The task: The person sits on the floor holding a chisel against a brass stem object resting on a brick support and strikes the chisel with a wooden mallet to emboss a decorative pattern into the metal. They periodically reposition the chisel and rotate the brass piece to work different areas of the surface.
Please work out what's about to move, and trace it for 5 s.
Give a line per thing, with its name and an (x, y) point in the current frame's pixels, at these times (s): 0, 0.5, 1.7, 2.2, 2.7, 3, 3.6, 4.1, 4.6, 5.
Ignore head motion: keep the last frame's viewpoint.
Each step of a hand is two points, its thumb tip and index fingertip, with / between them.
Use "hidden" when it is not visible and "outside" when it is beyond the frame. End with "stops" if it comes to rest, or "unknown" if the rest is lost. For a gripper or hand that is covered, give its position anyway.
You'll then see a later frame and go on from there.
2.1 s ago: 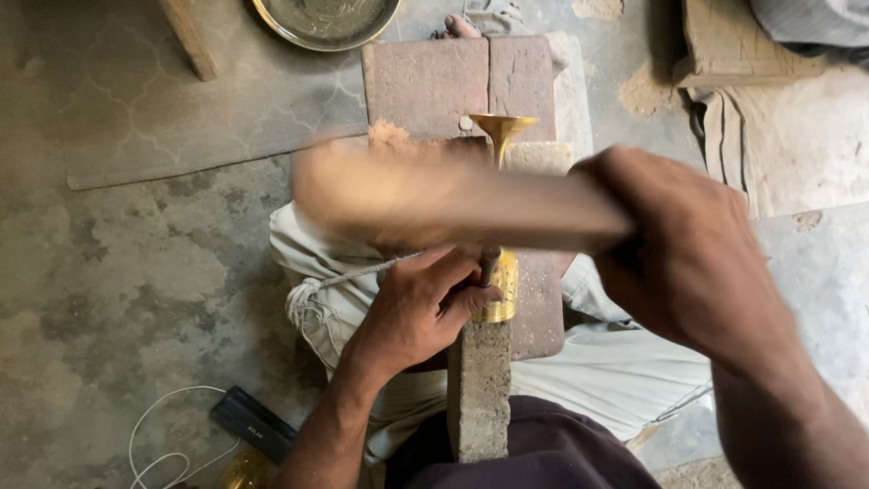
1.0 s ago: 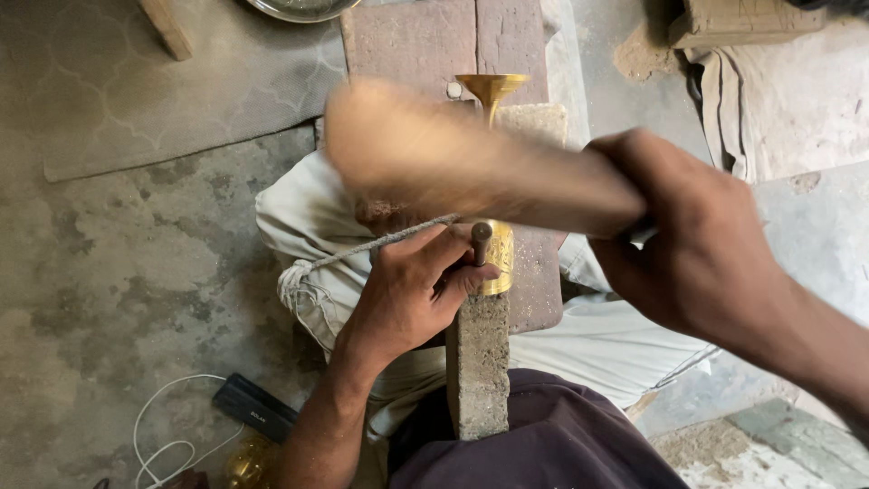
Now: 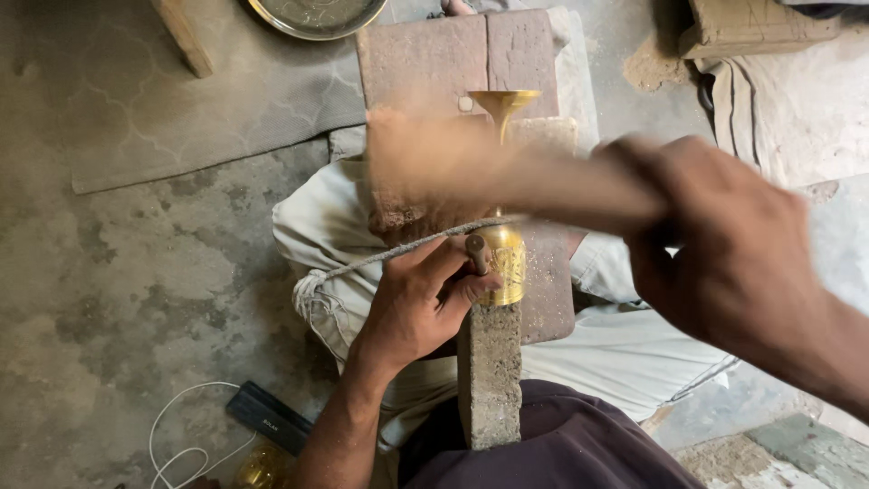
wooden mallet: (543, 179) (595, 180) (559, 210) (521, 199) (575, 207) (546, 213) (582, 208) (508, 186) (570, 224) (559, 193)
small metal chisel: (479, 257) (438, 251) (468, 267) (482, 267) (484, 269) (487, 276) (486, 268) stops
left hand: (498, 284)/(484, 260) (474, 275)/(459, 264) (506, 272)/(484, 273) (512, 271)/(495, 268) (514, 279)/(494, 271) (515, 282)/(497, 281) (517, 279)/(499, 273) (514, 280)/(499, 279) (518, 283)/(501, 289) (519, 284)/(500, 281)
right hand: (650, 210)/(612, 162) (652, 232)/(658, 155) (658, 187)/(597, 131) (704, 184)/(639, 100) (680, 180)/(609, 121) (702, 182)/(620, 121) (678, 173)/(619, 120) (691, 178)/(629, 127) (714, 202)/(639, 139) (707, 185)/(647, 124)

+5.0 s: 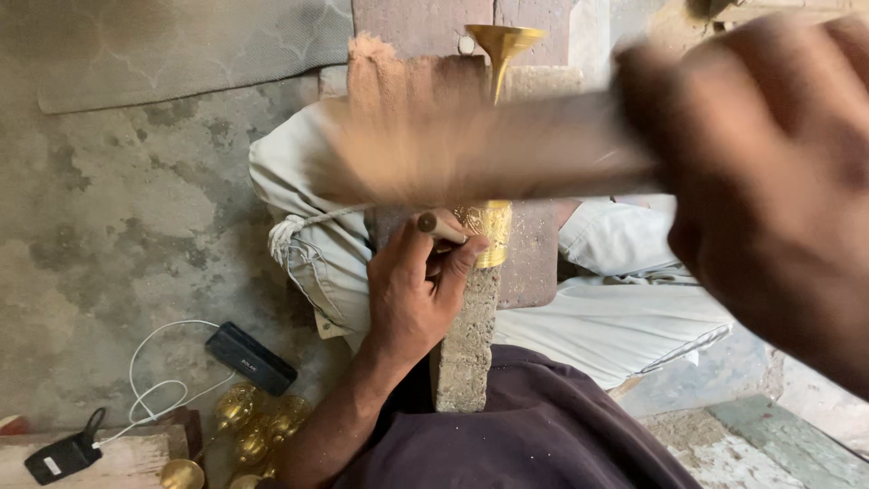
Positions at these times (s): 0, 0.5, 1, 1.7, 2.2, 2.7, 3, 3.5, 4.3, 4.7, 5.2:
wooden mallet: (516, 149) (702, 134) (775, 133) (654, 179) (724, 136) (665, 187) (660, 286) (565, 349) (565, 349) (565, 349) (593, 314)
small metal chisel: (443, 230) (449, 192) (531, 216) (517, 221) (485, 187) (484, 205) (326, 222) (353, 320) (419, 345) (368, 287) (475, 215)
left hand: (479, 247)/(461, 242) (481, 217)/(459, 212) (531, 249)/(527, 207) (526, 246)/(526, 212) (508, 213)/(495, 187) (496, 233)/(489, 213) (366, 235)/(350, 222) (385, 341)/(371, 327) (436, 365)/(431, 341) (401, 306)/(377, 281) (517, 245)/(488, 213)
right hand: (679, 154)/(618, 76) (766, 181)/(763, 97) (711, 198)/(726, 137) (698, 190)/(701, 152) (747, 161)/(763, 120) (735, 216)/(736, 178) (618, 306)/(661, 299) (649, 408)/(666, 391) (471, 422)/(518, 326) (586, 259)/(592, 240) (576, 315)/(588, 292)

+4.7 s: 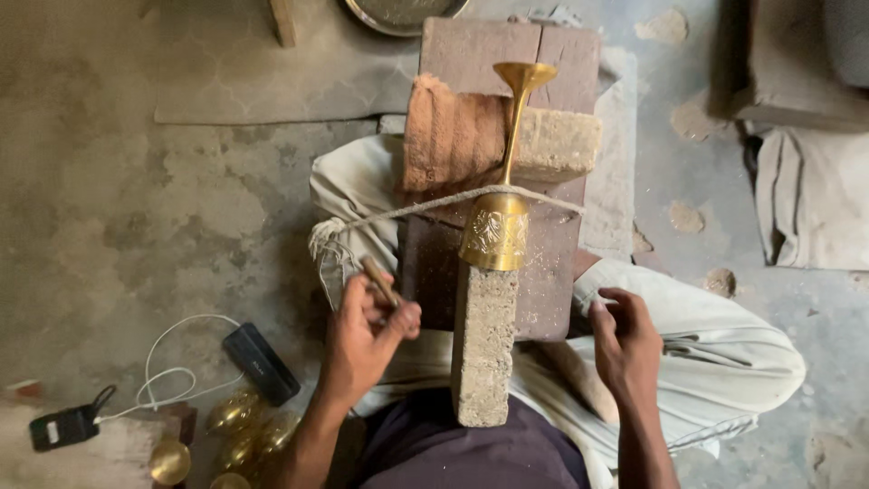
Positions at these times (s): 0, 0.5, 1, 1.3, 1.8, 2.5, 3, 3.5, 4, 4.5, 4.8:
wooden mallet: (576, 374) (604, 364) (745, 246) (720, 210) (743, 173) (687, 194) (680, 193) (717, 129) (687, 177) (649, 139) (673, 143)
small metal chisel: (384, 285) (491, 211) (559, 217) (562, 218) (554, 217) (539, 212) (524, 209) (520, 202) (506, 206) (497, 198) (495, 198)
left hand: (412, 308)/(393, 283) (526, 242)/(504, 213) (553, 252)/(561, 200) (544, 249)/(568, 197) (535, 247)/(556, 200) (526, 237)/(554, 183) (521, 240)/(532, 185) (508, 239)/(517, 187) (501, 238)/(503, 195) (492, 233)/(492, 190) (490, 233)/(487, 194)
right hand: (597, 297)/(605, 282) (586, 365)/(600, 343) (695, 307)/(749, 291) (722, 250)/(751, 209) (731, 242)/(769, 176) (742, 251)/(759, 179) (741, 242)/(760, 172) (738, 220)/(743, 143) (741, 248)/(738, 151) (670, 222)/(702, 115) (710, 190)/(716, 116)

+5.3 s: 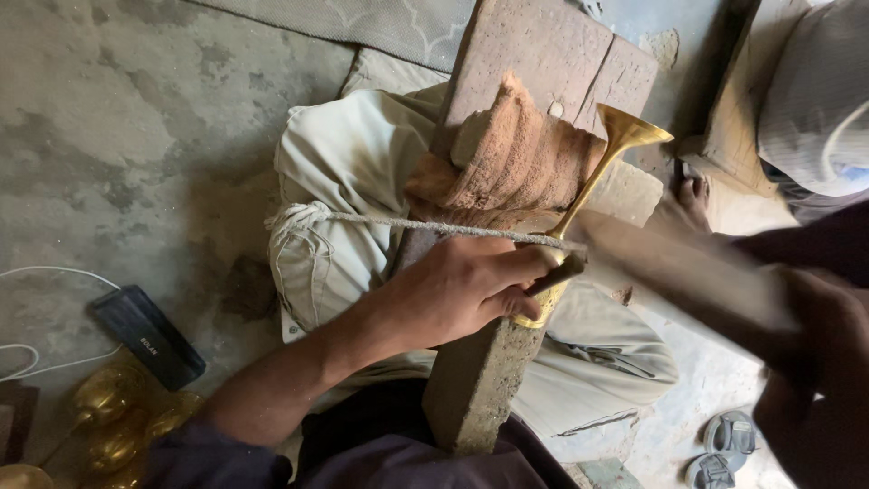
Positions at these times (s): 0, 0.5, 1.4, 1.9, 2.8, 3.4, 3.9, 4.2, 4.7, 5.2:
wooden mallet: (706, 288) (676, 302) (633, 356) (713, 346) (747, 341) (710, 319) (780, 333) (765, 333) (800, 351) (773, 332)
small metal chisel: (554, 277) (530, 269) (529, 300) (613, 307) (630, 316) (630, 314) (632, 305) (634, 305) (632, 300) (625, 294)
left hand: (541, 312)/(547, 276) (539, 302)/(534, 275) (547, 328)/(531, 312) (599, 335)/(621, 291) (614, 346)/(633, 305) (615, 332)/(631, 302) (608, 328)/(634, 291) (606, 325)/(645, 288) (604, 331)/(614, 287) (603, 331)/(628, 283)
right hand: (800, 340)/(793, 272) (734, 360)/(746, 295) (599, 383)/(621, 346) (668, 387)/(701, 353) (715, 383)/(744, 342) (725, 372)/(747, 332) (730, 376)/(758, 338) (759, 374)/(789, 329) (734, 373)/(771, 340) (740, 372)/(783, 332)

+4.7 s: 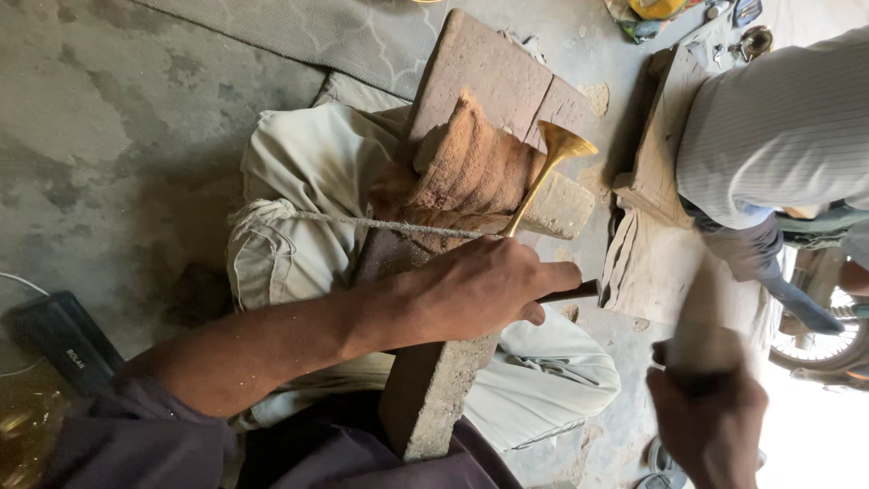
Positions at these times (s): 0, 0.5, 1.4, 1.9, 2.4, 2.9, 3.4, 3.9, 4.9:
wooden mallet: (705, 340) (684, 325) (654, 313) (727, 315) (712, 325) (678, 328) (601, 346) (552, 363) (468, 392)
small metal chisel: (568, 292) (561, 286) (554, 284) (547, 292) (543, 284) (532, 284) (460, 252) (425, 280) (514, 306)
brass goblet: (509, 231) (509, 231) (509, 231) (509, 231) (509, 231) (509, 231) (509, 231) (486, 267) (491, 256)
left hand: (545, 321)/(553, 281) (544, 320)/(564, 276) (535, 321)/(551, 278) (527, 321)/(540, 284) (527, 316)/(545, 277) (523, 314)/(552, 281) (478, 282)/(469, 271) (443, 302)/(432, 284) (524, 335)/(518, 301)
right hand: (655, 362)/(683, 333) (660, 362)/(691, 324) (680, 344)/(695, 309) (662, 333)/(686, 316) (660, 330)/(686, 307) (669, 340)/(688, 309) (578, 383)/(601, 364) (497, 367)/(518, 323) (454, 393)/(483, 353)

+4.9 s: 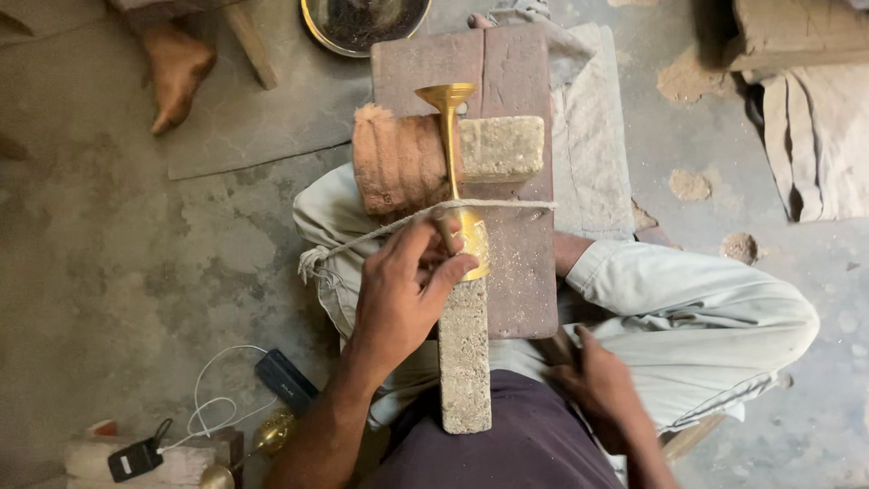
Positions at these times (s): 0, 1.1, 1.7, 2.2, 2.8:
wooden mallet: (565, 356) (609, 205) (602, 222) (626, 227) (678, 171)
small metal chisel: (449, 238) (500, 225) (500, 228) (495, 227) (478, 227)
left hand: (474, 262)/(458, 232) (509, 254)/(501, 205) (502, 262)/(498, 215) (497, 258)/(489, 216) (484, 259)/(477, 210)
right hand: (543, 359)/(574, 310) (669, 251)/(666, 191) (653, 272)/(644, 214) (675, 258)/(663, 203) (656, 271)/(696, 213)

